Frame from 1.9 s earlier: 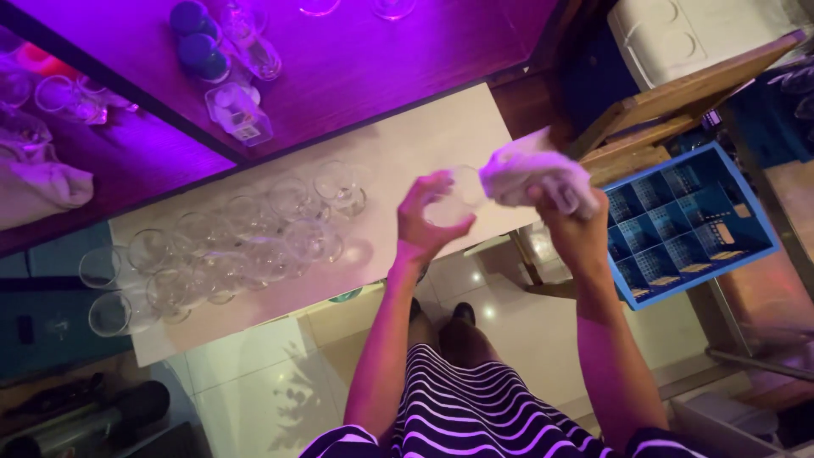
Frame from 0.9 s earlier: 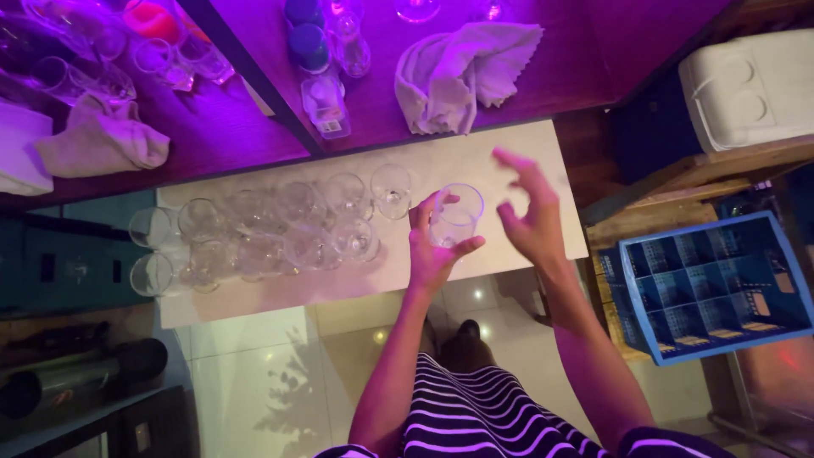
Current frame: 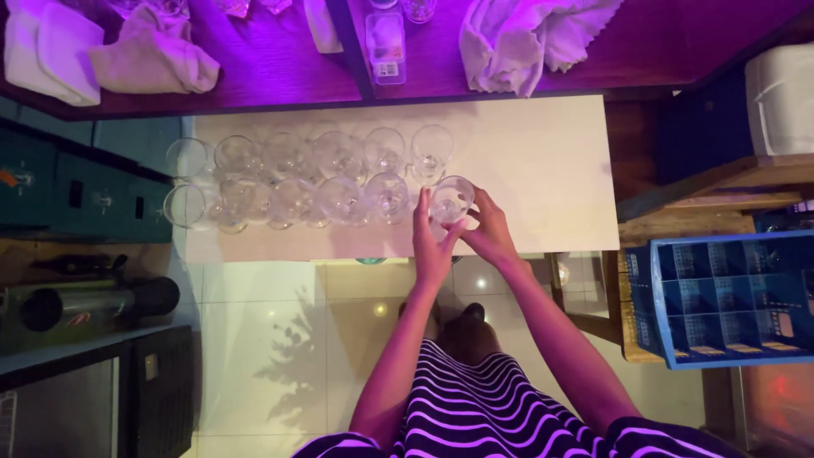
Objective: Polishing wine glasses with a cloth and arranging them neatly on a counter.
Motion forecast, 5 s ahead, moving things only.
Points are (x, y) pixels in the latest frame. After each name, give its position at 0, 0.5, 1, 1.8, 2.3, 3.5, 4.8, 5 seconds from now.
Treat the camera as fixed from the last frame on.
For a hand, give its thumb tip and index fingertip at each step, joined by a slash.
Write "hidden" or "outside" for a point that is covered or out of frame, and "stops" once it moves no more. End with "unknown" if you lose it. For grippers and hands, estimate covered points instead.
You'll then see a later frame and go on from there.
left hand: (465, 221)/(423, 187) (446, 255)/(437, 224) (448, 256)/(429, 221) (448, 257)/(427, 221) (448, 255)/(427, 219) (569, 276)/(572, 246) (682, 354)/(685, 318) (659, 344)/(660, 307)
right hand: (444, 226)/(460, 183) (457, 243)/(456, 224) (458, 246)/(446, 221) (455, 250)/(440, 223) (453, 248)/(441, 220) (575, 287)/(600, 259) (701, 367)/(731, 341) (670, 353)/(695, 326)

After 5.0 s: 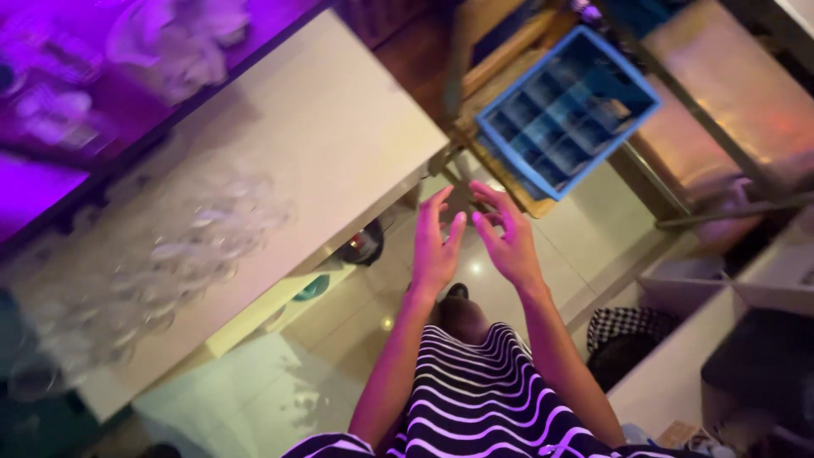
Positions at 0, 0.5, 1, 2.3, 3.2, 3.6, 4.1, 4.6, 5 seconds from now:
tall clear stemmed glass: (265, 216) (265, 216) (265, 216) (246, 217) (283, 211) (267, 212) (229, 210) (226, 212) (211, 209)
left hand: (463, 216)/(449, 187) (356, 238)/(336, 214) (300, 248)/(275, 233) (244, 240)/(217, 231) (294, 226)/(259, 209) (276, 227)/(238, 214) (259, 244)/(220, 229) (256, 240)/(213, 229) (224, 269)/(196, 261)
right hand: (474, 218)/(474, 185) (365, 238)/(353, 208) (306, 244)/(284, 219) (241, 243)/(241, 194) (276, 232)/(273, 184) (261, 232)/(258, 185) (234, 232)/(228, 183) (245, 231)/(238, 188) (249, 245)/(237, 207)

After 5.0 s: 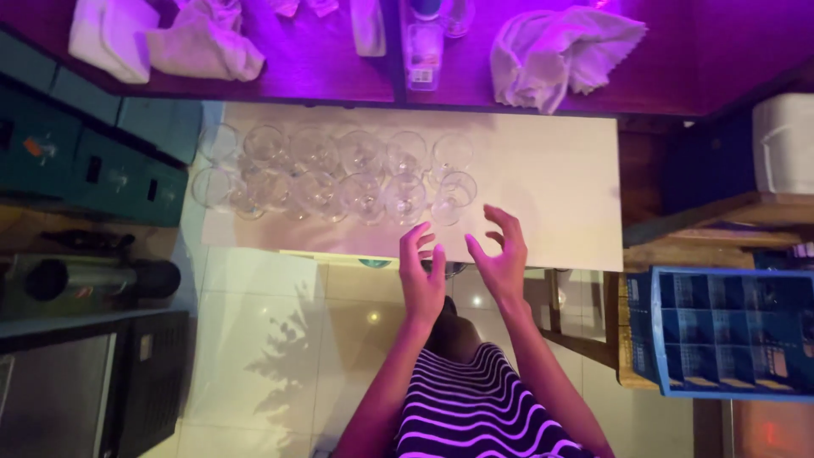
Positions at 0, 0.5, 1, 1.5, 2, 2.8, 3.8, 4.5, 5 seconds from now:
clear wine glass: (223, 190) (223, 190) (223, 190) (223, 190) (223, 190) (232, 221) (536, 346) (690, 381) (778, 367)
left hand: (440, 246)/(426, 224) (362, 237)/(354, 222) (223, 223)/(213, 215) (186, 222)/(173, 209) (200, 199)/(192, 174) (212, 241)/(204, 194) (536, 382)/(545, 314) (702, 414)/(723, 356) (793, 393)/outside
right hand: (464, 240)/(484, 207) (401, 245)/(409, 219) (266, 247)/(270, 217) (220, 246)/(226, 204) (198, 221)/(220, 173) (198, 242)/(241, 202) (515, 358)/(584, 356) (676, 386)/(752, 407) (773, 370)/outside

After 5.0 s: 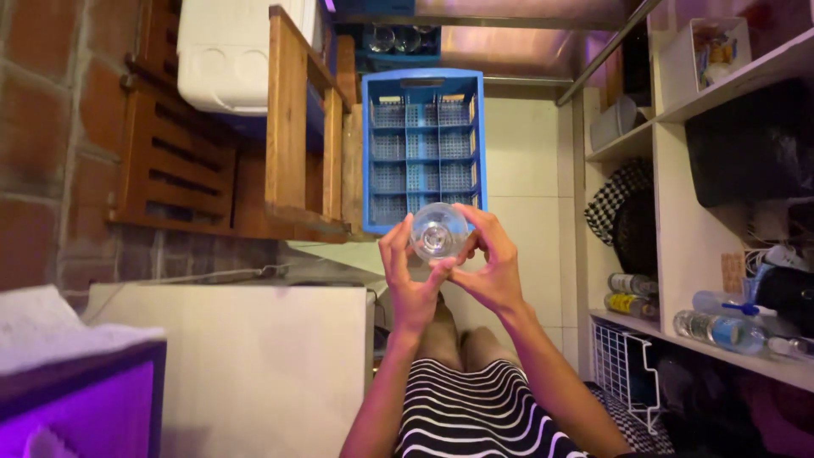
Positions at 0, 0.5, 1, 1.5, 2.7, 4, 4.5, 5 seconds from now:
clear wine glass: (439, 233) (463, 153) (445, 109) (424, 96) (409, 111) (406, 112) (408, 109) (392, 116)
left hand: (456, 259)/(409, 216) (486, 148)/(446, 113) (458, 92)/(432, 59) (432, 68)/(409, 39) (417, 82)/(390, 55) (411, 77)/(391, 55) (416, 76)/(393, 50) (427, 88)/(403, 62)
right hand: (433, 266)/(458, 209) (467, 157)/(489, 103) (453, 97)/(465, 47) (431, 77)/(437, 32) (418, 88)/(424, 46) (418, 79)/(421, 48) (425, 75)/(436, 34) (433, 86)/(446, 40)

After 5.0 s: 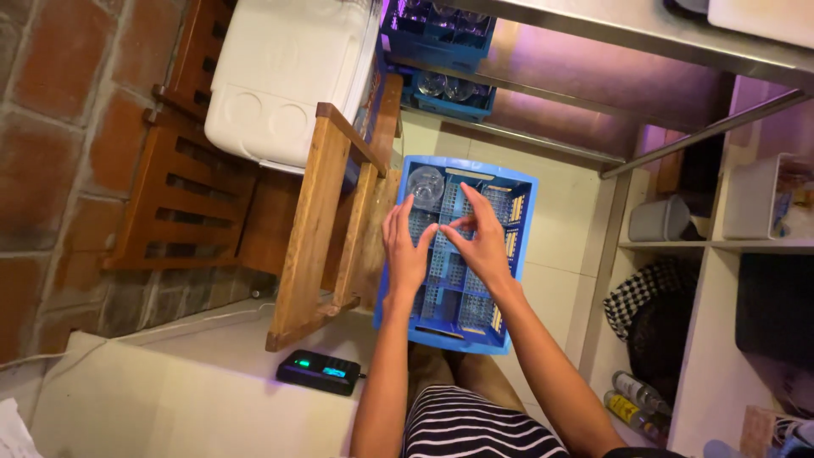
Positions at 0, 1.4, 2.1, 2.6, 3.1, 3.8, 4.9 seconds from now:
left hand: (435, 227)/(410, 197) (413, 420)/(386, 381) outside outside outside outside outside
right hand: (442, 230)/(463, 183) (432, 419)/(461, 375) outside outside outside outside outside

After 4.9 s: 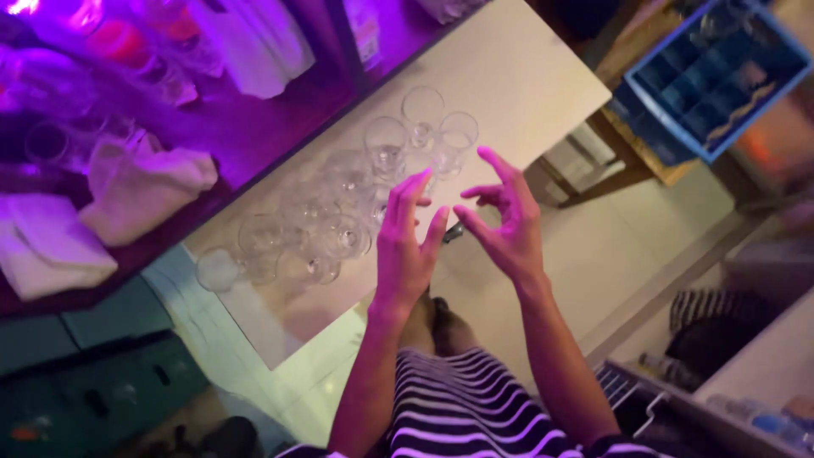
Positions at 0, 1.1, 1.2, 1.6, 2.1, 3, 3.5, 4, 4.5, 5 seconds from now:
clear wine glass: (229, 268) (229, 268) (229, 268) (229, 268) (229, 268) (229, 268) (229, 268) (226, 278) (224, 287) (228, 297)
left hand: (446, 211)/(426, 170) (236, 313)/(196, 286) (222, 322)/(184, 294) (191, 339)/(152, 315) (153, 338)/(109, 314) (184, 325)/(134, 292) (190, 321)/(145, 285) (211, 316)/(155, 280) (207, 324)/(165, 283) (206, 343)/(175, 291)
right hand: (456, 211)/(487, 152) (250, 312)/(246, 259) (237, 318)/(226, 267) (204, 337)/(184, 289) (163, 354)/(154, 302) (183, 347)/(196, 296) (201, 327)/(211, 281) (210, 324)/(212, 282) (211, 330)/(206, 285) (199, 344)/(203, 289)

